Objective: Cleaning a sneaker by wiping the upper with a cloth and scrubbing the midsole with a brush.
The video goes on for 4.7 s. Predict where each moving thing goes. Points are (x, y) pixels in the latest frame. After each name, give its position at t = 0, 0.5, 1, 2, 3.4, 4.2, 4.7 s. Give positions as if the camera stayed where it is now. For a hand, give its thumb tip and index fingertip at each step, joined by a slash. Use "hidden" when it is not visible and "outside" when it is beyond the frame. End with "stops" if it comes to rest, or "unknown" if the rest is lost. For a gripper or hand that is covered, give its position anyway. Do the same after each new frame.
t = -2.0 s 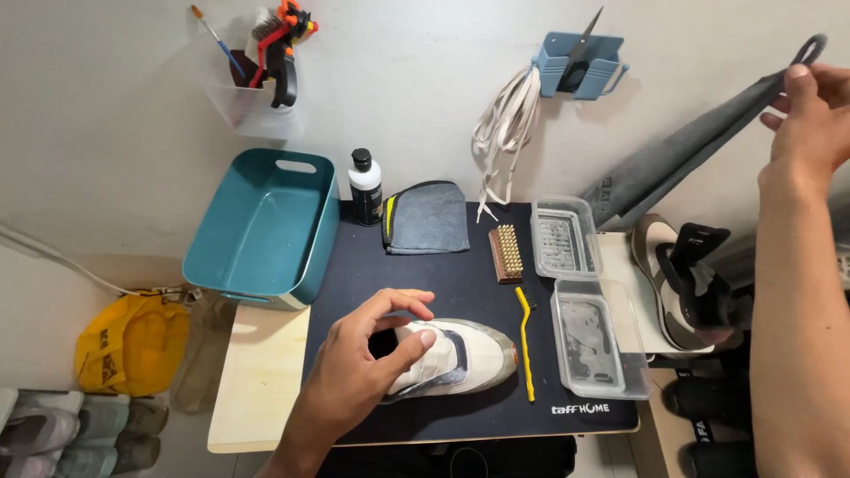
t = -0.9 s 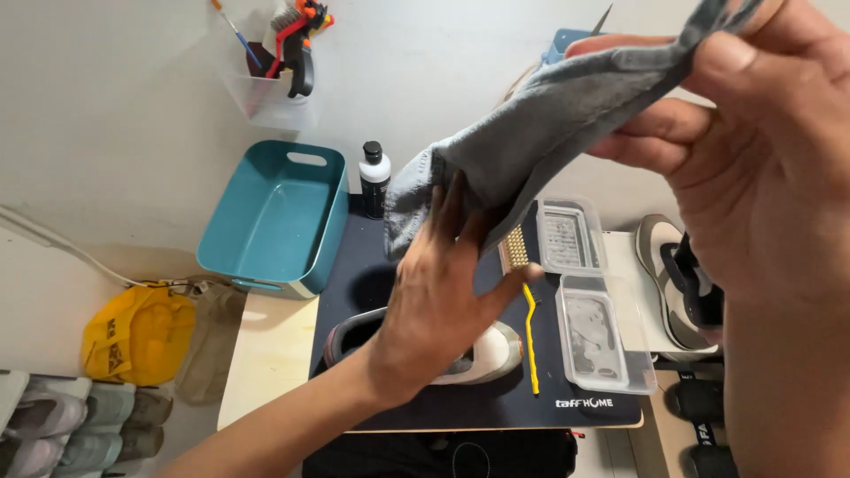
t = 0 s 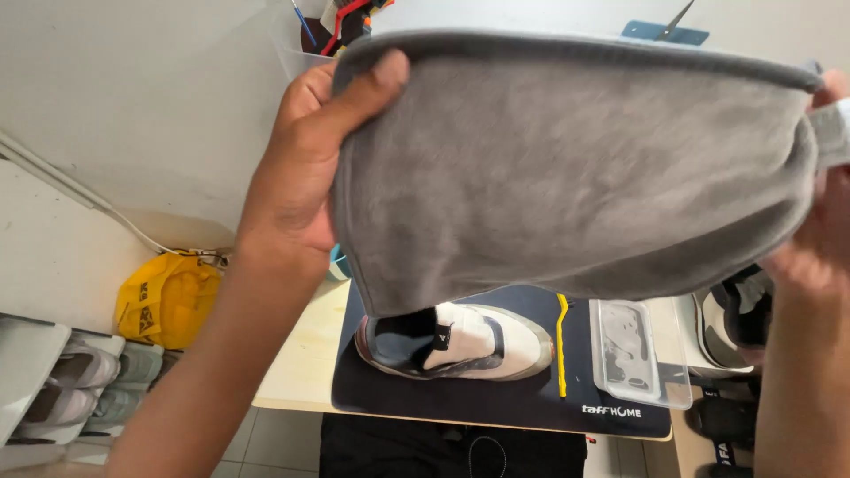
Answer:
light gray microfiber cloth: (564, 166) (508, 284) (540, 271) (520, 240) (543, 240) (642, 308) (625, 290)
white and beige sneaker with navy trim: (454, 343) (454, 343) (454, 343) (454, 343) (454, 343) (461, 343) (475, 326)
left hand: (404, 70)/(421, 76) (434, 193)/(442, 196) (530, 216)/(522, 229) (420, 183)/(418, 184) (531, 235)/(545, 205) (438, 405)/(426, 352) (439, 333)/(426, 338)
right hand: (823, 115)/(813, 107) (660, 194)/(568, 217) (653, 167)/(580, 182) (621, 274)/(632, 219) (606, 276)/(620, 244) (690, 321)/(681, 293) (610, 315)/(661, 282)

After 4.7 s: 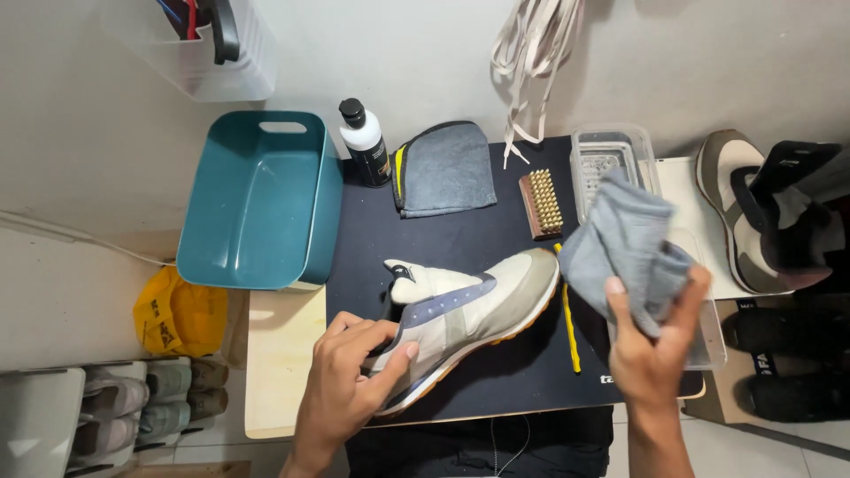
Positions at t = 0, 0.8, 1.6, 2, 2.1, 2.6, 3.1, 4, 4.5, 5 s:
light gray microfiber cloth: (627, 252) (488, 273) (575, 278) (481, 230) (485, 238) (460, 314) (599, 223) (494, 250) (432, 331) (618, 202)
white and beige sneaker with navy trim: (458, 319) (438, 327) (425, 272) (423, 277) (426, 275) (428, 270) (449, 282) (436, 293) (438, 260) (433, 280)
left hand: (413, 345)/(400, 351) (420, 333)/(419, 359) (401, 314)/(393, 325) (413, 324)/(399, 319) (417, 325)/(405, 321) (415, 330)/(406, 331) (455, 346)/(428, 328) (450, 343)/(436, 331) (406, 337)/(409, 340) (394, 339)/(392, 320)
right hand: (612, 285)/(671, 236) (472, 341)/(475, 294) (621, 292)/(622, 258) (478, 276)/(495, 230) (476, 287)/(494, 241) (456, 374)/(440, 348) (630, 246)/(631, 218) (477, 319)/(472, 280) (444, 391)/(432, 357) (618, 250)/(627, 208)

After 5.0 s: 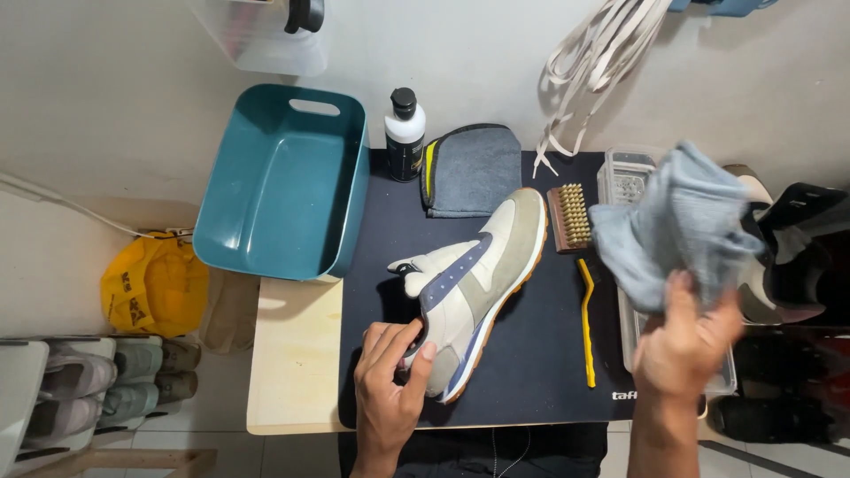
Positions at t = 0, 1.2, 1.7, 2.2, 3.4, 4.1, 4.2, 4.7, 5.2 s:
light gray microfiber cloth: (675, 232) (481, 362) (610, 253) (508, 277) (544, 314) (552, 411) (581, 380) (506, 268) (484, 334)
white and beige sneaker with navy trim: (467, 288) (481, 280) (475, 286) (452, 284) (470, 292) (477, 294) (479, 291) (471, 266) (472, 256)
left hand: (430, 347)/(425, 326) (445, 345)/(442, 321) (451, 347)/(436, 324) (436, 335)/(423, 315) (452, 355)/(442, 343) (468, 359)/(458, 342) (463, 353)/(455, 334) (458, 338)/(467, 353) (431, 315)/(442, 290)
right hand: (670, 279)/(681, 239) (502, 426)/(477, 389) (632, 271)/(635, 248) (493, 340)/(492, 297) (546, 345)/(551, 312) (599, 390)/(574, 373) (641, 368)/(620, 343) (492, 348)/(487, 307) (476, 419)/(454, 397)

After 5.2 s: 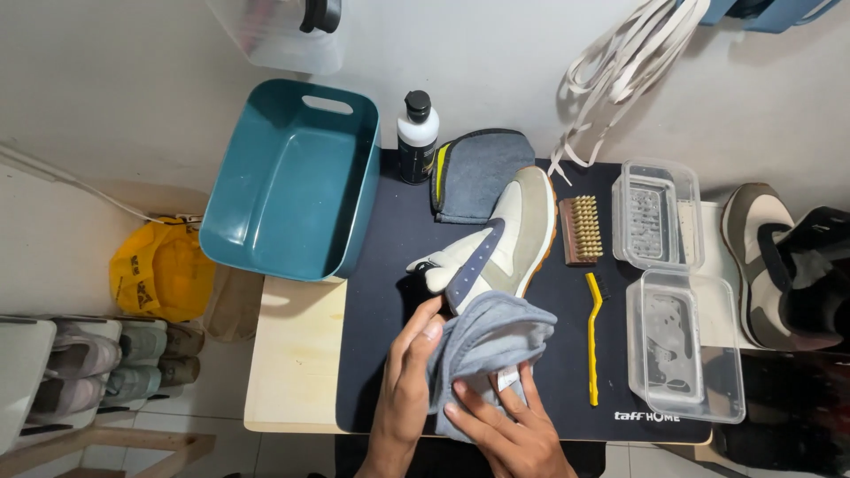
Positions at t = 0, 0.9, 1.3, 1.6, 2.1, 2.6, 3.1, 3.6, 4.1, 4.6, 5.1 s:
light gray microfiber cloth: (487, 345) (618, 318) (525, 301) (517, 351) (484, 357) (528, 312) (482, 328) (508, 292) (570, 269) (519, 314) (502, 317)
white and beige sneaker with navy trim: (481, 266) (461, 321) (448, 358) (436, 339) (428, 324) (433, 332) (427, 325) (439, 330) stops
left hand: (435, 324)/(447, 298) (427, 396)/(439, 372) (415, 421)/(412, 432) (378, 378)/(406, 342) (450, 371)/(389, 331) (451, 366)/(390, 359) (447, 362)/(393, 359) (455, 366)/(400, 367) (450, 372)/(401, 378) (448, 376)/(400, 366) (433, 343)/(410, 358)
right hand: (474, 432)/(454, 407) (675, 350)/(676, 298) (533, 341)/(537, 300) (504, 381)/(522, 323) (474, 409)/(477, 335) (537, 322)/(527, 284) (470, 349)/(486, 297) (522, 303)/(514, 287) (585, 266)/(583, 247) (521, 312)/(516, 289) (501, 342)/(502, 297)

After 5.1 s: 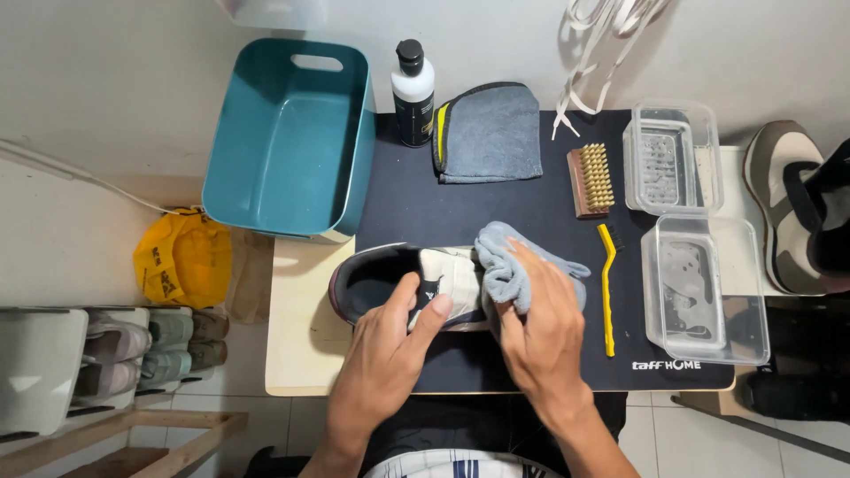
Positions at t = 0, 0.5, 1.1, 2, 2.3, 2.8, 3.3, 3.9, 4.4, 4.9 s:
light gray microfiber cloth: (507, 268) (481, 283) (616, 269) (477, 317) (672, 262) (532, 249) (484, 354) (538, 256) (495, 318) (617, 268)
white and beige sneaker with navy trim: (442, 285) (446, 294) (456, 280) (454, 274) (462, 287) (453, 298) (449, 288) stops
left hand: (438, 296)/(417, 314) (427, 269)/(459, 274) (437, 259)/(461, 249) (434, 265)/(467, 271) (441, 282)/(478, 265) (470, 310)/(497, 270) (439, 282)/(485, 295) (440, 297)/(510, 279) (427, 284)/(509, 275) (423, 284)/(496, 266)
right hand: (508, 293)/(507, 248) (453, 339)/(449, 288) (591, 312)/(620, 258) (519, 395)/(464, 352) (697, 305)/(723, 268) (495, 312)/(489, 264) (487, 425)/(470, 389) (496, 309)/(490, 261) (526, 402)/(481, 357) (611, 304)/(625, 258)

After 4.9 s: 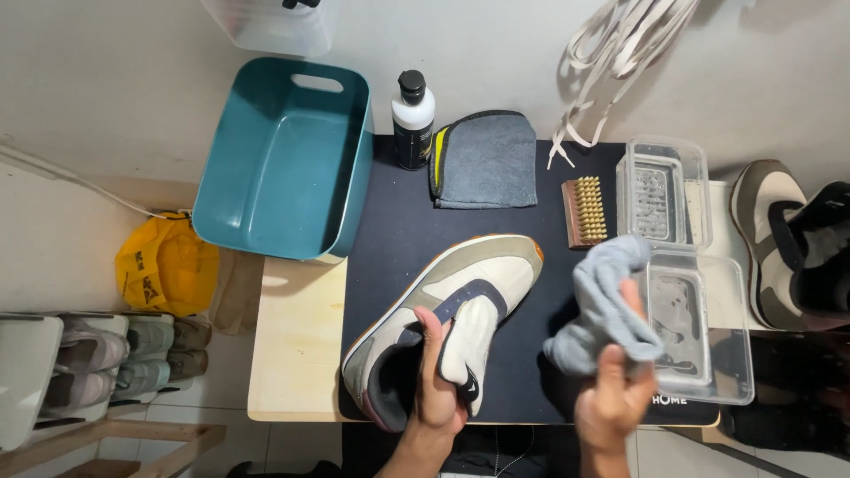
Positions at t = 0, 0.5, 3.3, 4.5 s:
light gray microfiber cloth: (608, 305) (506, 344) (564, 328) (565, 366)
white and beige sneaker with navy trim: (442, 316) (442, 313) (440, 382) (481, 352)
left hand: (415, 313)/(488, 295) (404, 303)/(489, 324) (495, 388)/(518, 352) (393, 310)/(410, 286)
right hand: (601, 343)/(616, 295) (494, 418)/(481, 367) (548, 366)/(517, 328) (521, 384)/(540, 343)

